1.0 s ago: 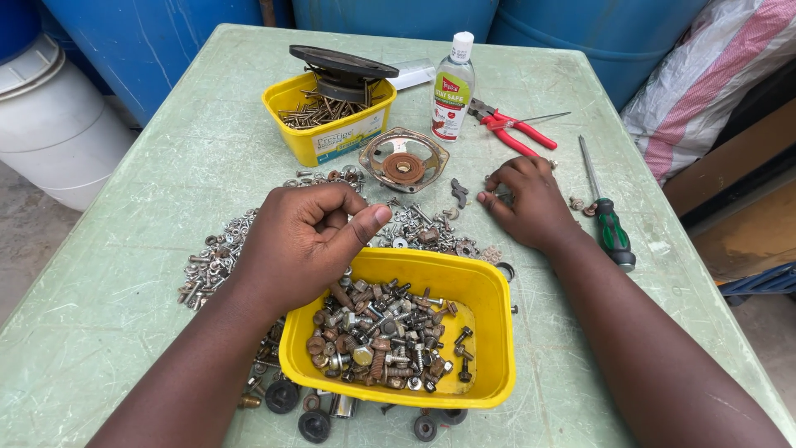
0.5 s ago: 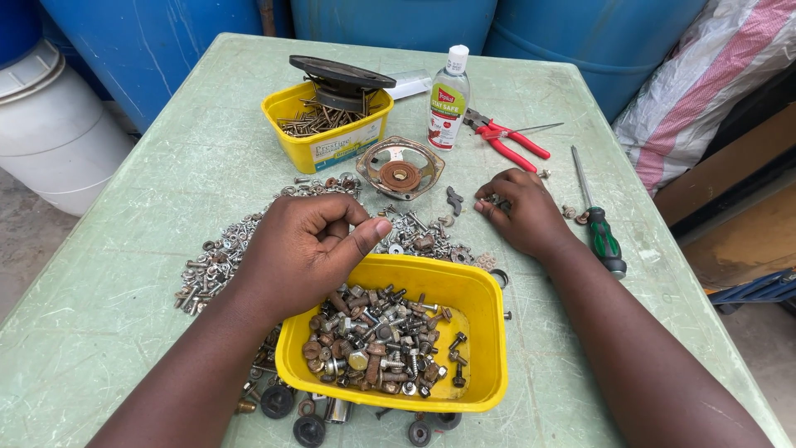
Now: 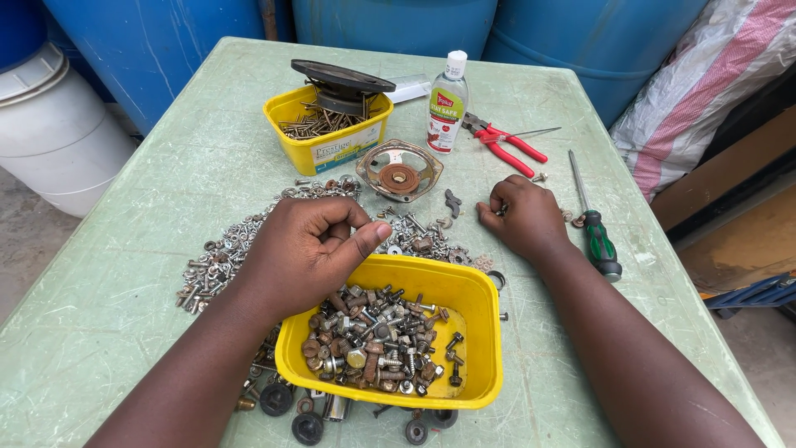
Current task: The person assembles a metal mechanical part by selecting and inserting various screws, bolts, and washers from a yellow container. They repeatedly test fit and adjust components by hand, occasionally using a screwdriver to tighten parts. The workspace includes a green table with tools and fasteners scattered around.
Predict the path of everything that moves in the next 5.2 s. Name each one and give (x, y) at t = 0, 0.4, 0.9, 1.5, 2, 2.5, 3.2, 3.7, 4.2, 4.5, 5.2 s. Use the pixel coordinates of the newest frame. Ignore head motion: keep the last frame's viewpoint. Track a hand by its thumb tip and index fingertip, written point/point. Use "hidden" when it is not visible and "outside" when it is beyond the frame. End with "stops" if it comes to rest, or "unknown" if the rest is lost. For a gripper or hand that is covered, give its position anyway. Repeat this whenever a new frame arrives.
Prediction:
handful of small bolts: (500, 210) (526, 216) hidden hidden hidden hidden hidden hidden hidden hidden hidden
bunch of rusty bolts: (573, 219) (573, 219) (573, 219) (567, 214) (527, 215) (515, 221) (476, 214) (470, 217) (475, 219) (498, 197) hidden
right hand: (479, 209)/(495, 211) (508, 184)/(522, 191) (375, 347)/(374, 327) (584, 219)/(556, 202) (548, 214)/(532, 212) (530, 225)/(518, 222) (483, 214)/(473, 207) (465, 227)/(462, 211) (465, 219)/(472, 213) (493, 204)/(495, 194) (465, 241)/(453, 227)

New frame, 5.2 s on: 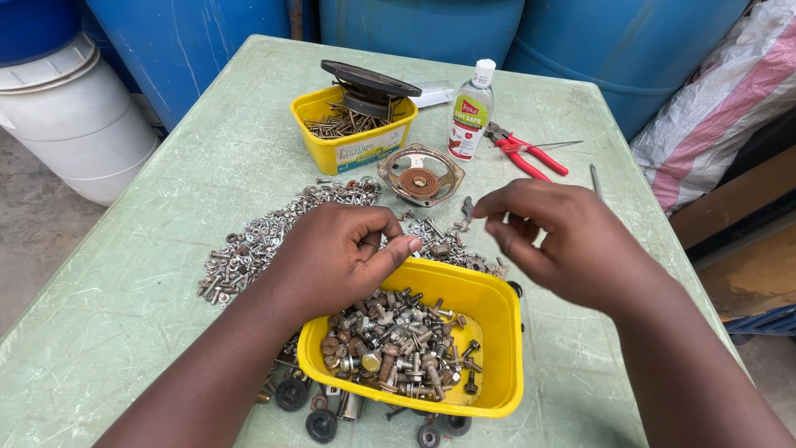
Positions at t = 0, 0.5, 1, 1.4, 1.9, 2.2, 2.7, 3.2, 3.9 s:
yellow plastic tub of bolts: (412, 336) (412, 336) (412, 336) (412, 336) (412, 336) (412, 336) (412, 336) (421, 330) (537, 257)
rusty bolt with washer: (521, 258) (519, 257) (509, 253) (452, 326) hidden hidden hidden hidden hidden
left hand: (414, 246)/(391, 257) (408, 242)/(398, 254) (412, 251)/(406, 256) (417, 273)/(411, 261) (405, 261)/(409, 243) (407, 259)/(412, 243) (420, 261)/(416, 247) (417, 249)/(412, 246) (375, 242)/(369, 238)
right hand: (488, 245)/(476, 232) (517, 274)/(494, 254) (514, 263)/(510, 253) (468, 318)/(468, 289) (557, 210)/(540, 194) (551, 204)/(542, 195) (513, 201)/(505, 192) (472, 293)/(458, 296) (587, 235)/(558, 231)

